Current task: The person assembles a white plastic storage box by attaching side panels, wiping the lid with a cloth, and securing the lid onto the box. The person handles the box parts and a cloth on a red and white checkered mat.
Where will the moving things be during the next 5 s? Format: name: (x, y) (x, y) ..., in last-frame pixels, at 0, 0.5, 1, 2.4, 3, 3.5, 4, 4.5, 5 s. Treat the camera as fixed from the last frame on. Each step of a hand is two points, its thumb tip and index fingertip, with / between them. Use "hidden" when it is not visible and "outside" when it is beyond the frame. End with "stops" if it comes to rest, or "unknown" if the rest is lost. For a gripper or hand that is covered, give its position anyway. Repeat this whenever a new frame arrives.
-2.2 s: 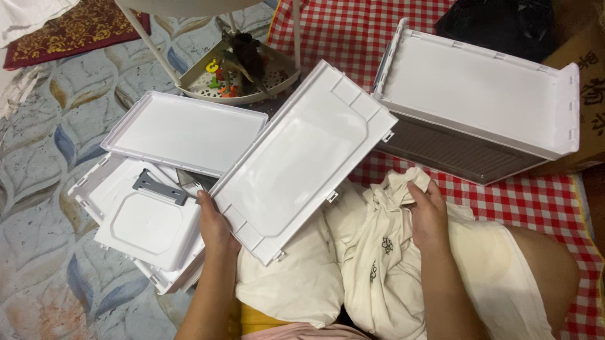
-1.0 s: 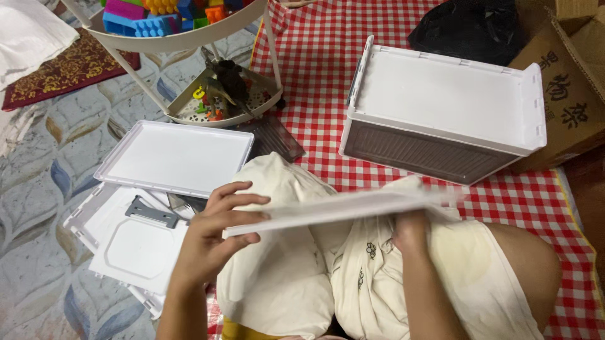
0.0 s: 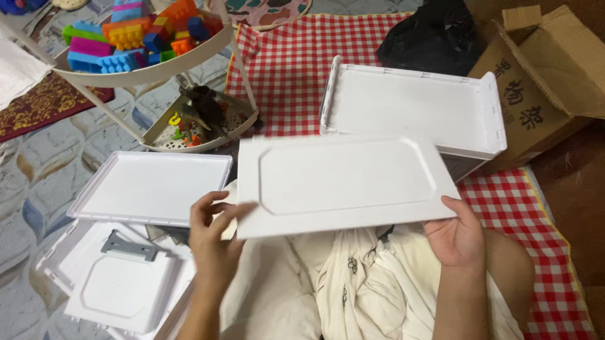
white plastic lid panel with hinge tabs: (345, 183) (403, 109) (405, 108) (395, 116) stops
white storage box with gray ribbed side: (416, 113) (416, 113) (416, 113) (397, 142) (393, 149) stops
left hand: (249, 228)/(252, 203) (313, 122)/(308, 117) (322, 114)/(322, 115) (328, 136)/(325, 116) (312, 143)/(329, 123) (320, 141)/(327, 126) (316, 140)/(298, 115) (309, 141)/(309, 124) (305, 142)/(308, 127)
right hand: (447, 196)/(439, 173) (474, 145)/(490, 138) (482, 137)/(487, 136) (451, 161)/(442, 141) stops

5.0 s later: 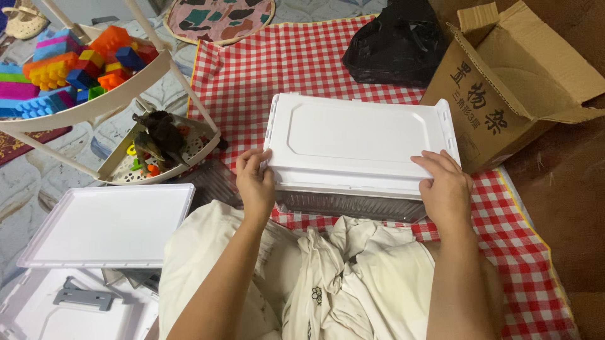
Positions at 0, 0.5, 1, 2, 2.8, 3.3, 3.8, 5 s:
white plastic lid panel with hinge tabs: (355, 135) (358, 137) (358, 138) (355, 134) (358, 115) (355, 115) (353, 120) (361, 118)
left hand: (267, 169)/(267, 153) (267, 172)/(271, 148) (273, 169)/(263, 151) (280, 162)/(264, 144) (270, 153)/(260, 131) (265, 148)/(258, 134) (265, 148)/(257, 132) (260, 147)/(255, 133)
right hand: (429, 181)/(415, 159) (431, 181)/(416, 160) (432, 181)/(417, 160) (425, 178)/(417, 159) (417, 177)/(461, 145) (416, 178)/(453, 151) (409, 182)/(441, 159) (459, 157)/(458, 152)

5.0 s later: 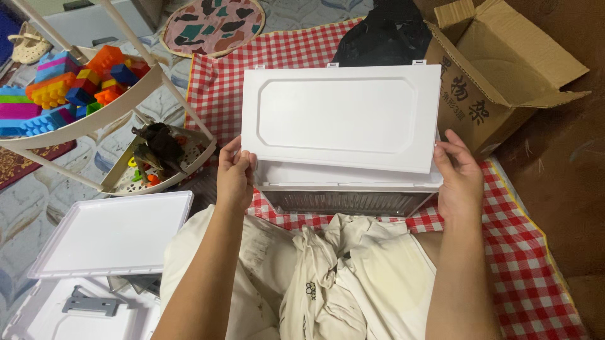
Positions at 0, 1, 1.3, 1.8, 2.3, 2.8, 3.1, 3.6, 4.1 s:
white plastic lid panel with hinge tabs: (340, 118) (337, 122) (344, 131) (342, 137) (342, 136) (340, 138) (341, 137) (343, 140) (346, 147)
left hand: (247, 152)/(242, 140) (262, 156)/(254, 144) (259, 157)/(256, 143) (258, 157)/(257, 144) (258, 156)/(256, 145) (257, 152)/(260, 150) (258, 150)/(258, 154) (289, 144)/(280, 125) (277, 121)/(273, 110)
right hand: (437, 148)/(436, 144) (404, 169)/(423, 141) (407, 168)/(432, 138) (409, 173)/(421, 154) (410, 171)/(422, 152) (406, 173)/(410, 149) (403, 174)/(410, 150) (403, 179)/(409, 151) (415, 145)/(413, 124)

